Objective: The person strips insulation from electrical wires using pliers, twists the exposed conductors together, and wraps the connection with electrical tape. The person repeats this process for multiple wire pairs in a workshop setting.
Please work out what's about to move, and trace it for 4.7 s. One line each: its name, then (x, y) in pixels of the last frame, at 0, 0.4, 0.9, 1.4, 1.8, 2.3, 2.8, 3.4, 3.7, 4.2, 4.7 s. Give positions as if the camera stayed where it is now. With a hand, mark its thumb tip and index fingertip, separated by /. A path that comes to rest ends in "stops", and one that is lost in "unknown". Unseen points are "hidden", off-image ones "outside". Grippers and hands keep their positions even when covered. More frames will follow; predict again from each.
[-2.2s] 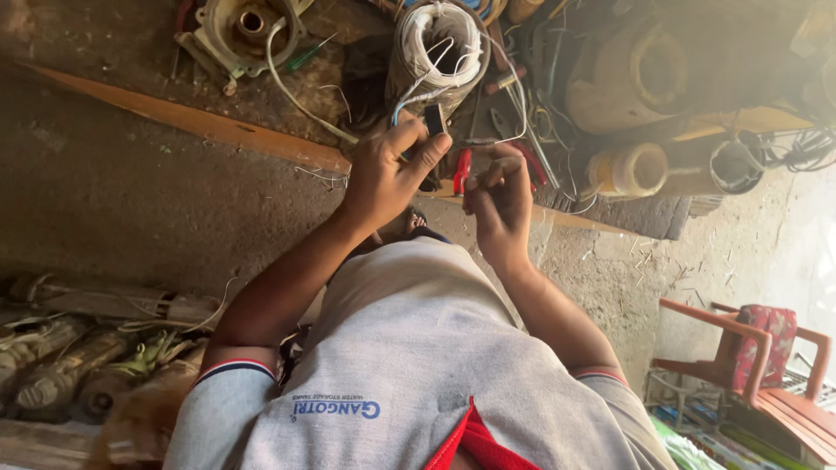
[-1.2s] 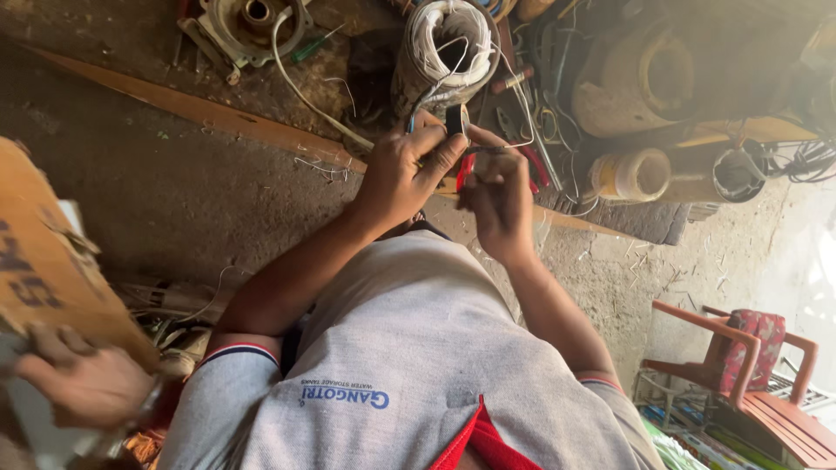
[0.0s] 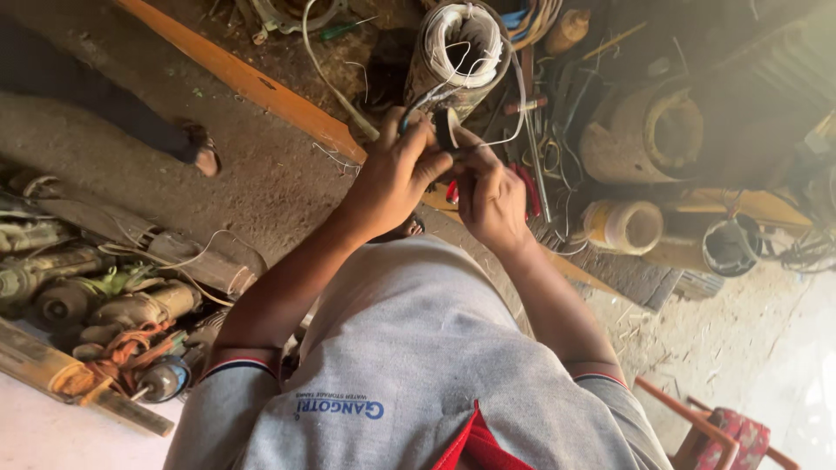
black electrical tape roll: (445, 129) (452, 124) (459, 163) (456, 138) (464, 181) (447, 141) (464, 140) (464, 136) (449, 152) (462, 174) hidden
cable with spliced colored wires: (405, 120) (395, 117) (400, 122) (408, 121) (403, 127) (415, 127) (409, 128) (407, 126) (421, 131) (423, 134) (432, 137)
left hand: (451, 157)/(436, 125) (444, 161)/(434, 158) (443, 156)/(428, 147) (443, 144)/(429, 153) (445, 168)/(445, 157) (450, 157)/(429, 163) (452, 172)/(445, 169) (444, 164)/(434, 165) (453, 155)/(441, 161) stops
right hand: (464, 162)/(480, 156) (486, 165)/(498, 147) (471, 171)/(483, 169) (474, 178)/(483, 177) (488, 180)/(506, 172) (467, 184)/(479, 176) (496, 173)/(510, 161) (498, 167)/(504, 152) (465, 180)/(479, 157) (455, 180)/(456, 151) (461, 191)/(452, 185)

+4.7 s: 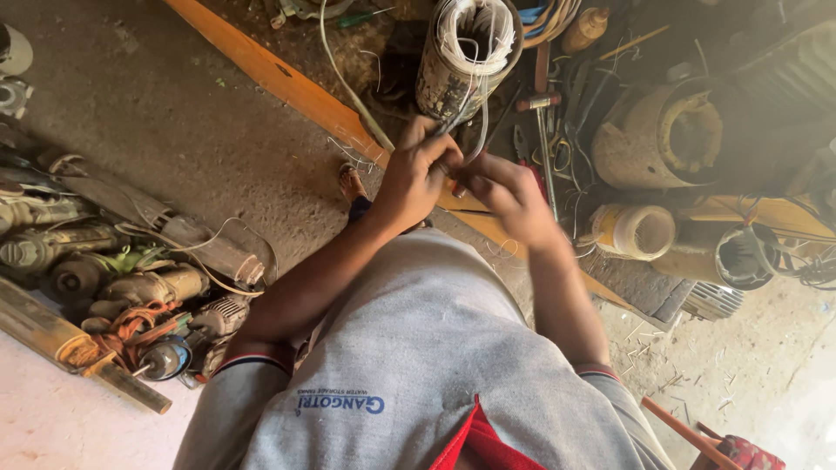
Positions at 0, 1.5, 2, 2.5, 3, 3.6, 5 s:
black electrical tape roll: hidden (473, 147) (463, 140) (449, 131) (452, 113) (442, 110) (459, 131)
cable with spliced colored wires: (441, 131) (402, 110) (403, 110) (406, 114) (407, 106) (405, 102) (403, 112)
left hand: (449, 159)/(452, 153) (439, 147)/(438, 132) (439, 143)/(436, 132) (447, 156)/(443, 127) (438, 143)/(432, 84) (454, 138)/(431, 129) (450, 159)/(451, 147)
right hand: (467, 184)/(458, 178) (469, 165)/(474, 143) (457, 157)/(461, 142) (461, 141)/(465, 138) (468, 151)/(467, 120) (487, 168)/(498, 160) (484, 170)/(499, 157)

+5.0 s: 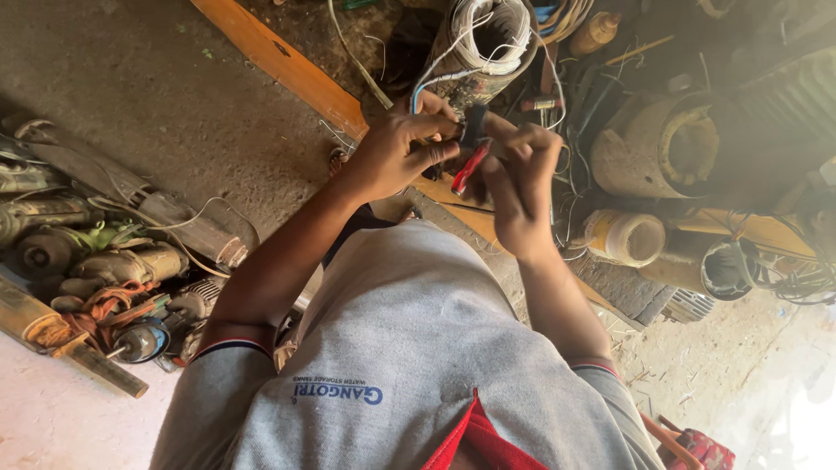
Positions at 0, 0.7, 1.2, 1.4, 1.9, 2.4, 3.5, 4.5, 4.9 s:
black electrical tape roll: (473, 127) (475, 146) (463, 121) (474, 159) (468, 130) (454, 121) (469, 135) (463, 171) (501, 141)
cable with spliced colored wires: (414, 102) (413, 106) (423, 104) (416, 103) (428, 106) (417, 106) (415, 114) (433, 124) (432, 106)
left hand: (459, 155)/(461, 142) (460, 150)/(463, 129) (456, 145)/(443, 135) (454, 143)/(456, 136) (454, 144)/(439, 137) (442, 140)/(435, 146) (443, 151)/(441, 155) (451, 155)/(454, 145) (440, 153)/(432, 145)
right hand: (495, 169)/(512, 156) (499, 170)/(514, 164) (480, 153)/(489, 144) (510, 160)/(524, 156) (472, 159)/(485, 146) (489, 156)/(508, 151) (506, 150)/(515, 138) (452, 175)/(459, 160) (497, 169)/(484, 159)

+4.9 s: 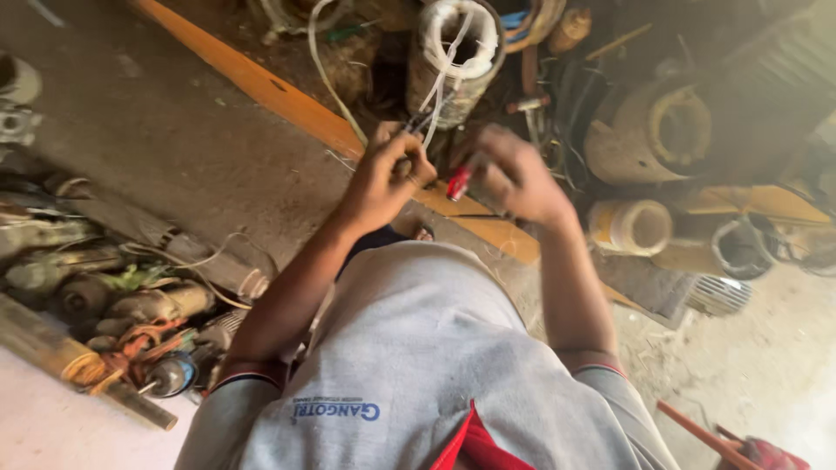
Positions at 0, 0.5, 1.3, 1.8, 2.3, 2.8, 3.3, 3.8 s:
black electrical tape roll: (484, 150) (521, 116) hidden hidden (506, 127) (506, 127) (506, 127) (458, 177)
cable with spliced colored wires: (413, 127) (395, 183) (395, 185) (396, 176) (385, 188) (388, 176) (389, 163) (390, 184)
left hand: (426, 169)/(418, 162) (418, 191)/(412, 159) (393, 194)/(388, 190) (384, 193)/(381, 202) (383, 191)/(372, 199) (383, 186)/(370, 194) (378, 188)/(369, 186) (379, 213)/(387, 215)
right hand: (481, 178)/(468, 170) (511, 106)/(518, 83) (493, 110)/(497, 95) (424, 166)/(406, 143) (416, 188)/(383, 175) (423, 159)/(396, 153) (524, 98)/(525, 97) (467, 196)/(471, 190)

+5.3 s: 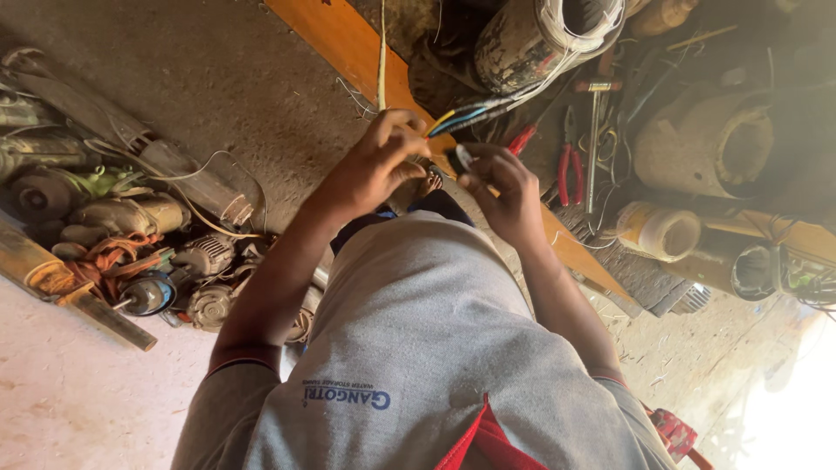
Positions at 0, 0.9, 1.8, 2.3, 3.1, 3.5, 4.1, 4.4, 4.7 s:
black electrical tape roll: (460, 159) (415, 138) (408, 115) (432, 121) (426, 120) (423, 99) (421, 85) (428, 116) (437, 125)
cable with spliced colored wires: (447, 123) (439, 130) (436, 131) (431, 140) (440, 133) (445, 120) (438, 108) (437, 112) (445, 109)
left hand: (425, 170)/(425, 150) (417, 164)/(418, 141) (419, 124)/(410, 148) (419, 154)/(417, 144) (432, 151)/(431, 138) (439, 113)/(413, 131) (430, 92)/(414, 103) (419, 114)/(414, 105) (424, 137)/(421, 107)
right hand: (456, 179)/(468, 170) (424, 155)/(431, 135) (451, 154)/(460, 148) (449, 151)/(454, 130) (461, 134)/(461, 113) (459, 117)/(448, 97) (458, 104)/(456, 94) (453, 120)/(455, 103) (453, 114)/(454, 97)

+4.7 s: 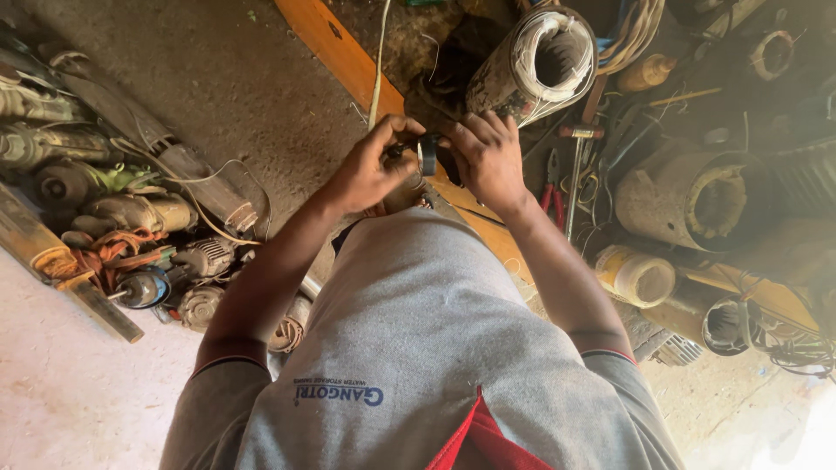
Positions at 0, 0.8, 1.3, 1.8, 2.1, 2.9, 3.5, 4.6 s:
black electrical tape roll: (427, 155) (419, 171) (417, 128) (418, 147) (419, 160) (424, 174) (430, 148) (427, 130)
cable with spliced colored wires: (439, 142) (419, 153) (425, 146) (424, 147) (435, 145) (430, 156) (439, 133) (441, 147)
left hand: (417, 165)/(416, 138) (412, 154)/(413, 143) (421, 141)/(392, 158) (413, 149)/(412, 137) (418, 173)/(417, 139) (416, 151)/(414, 145) (435, 127)/(428, 150) (428, 144)/(412, 123)
right hand: (446, 147)/(448, 133) (434, 159)/(436, 143) (435, 162)/(437, 143) (443, 153)/(439, 137) stops

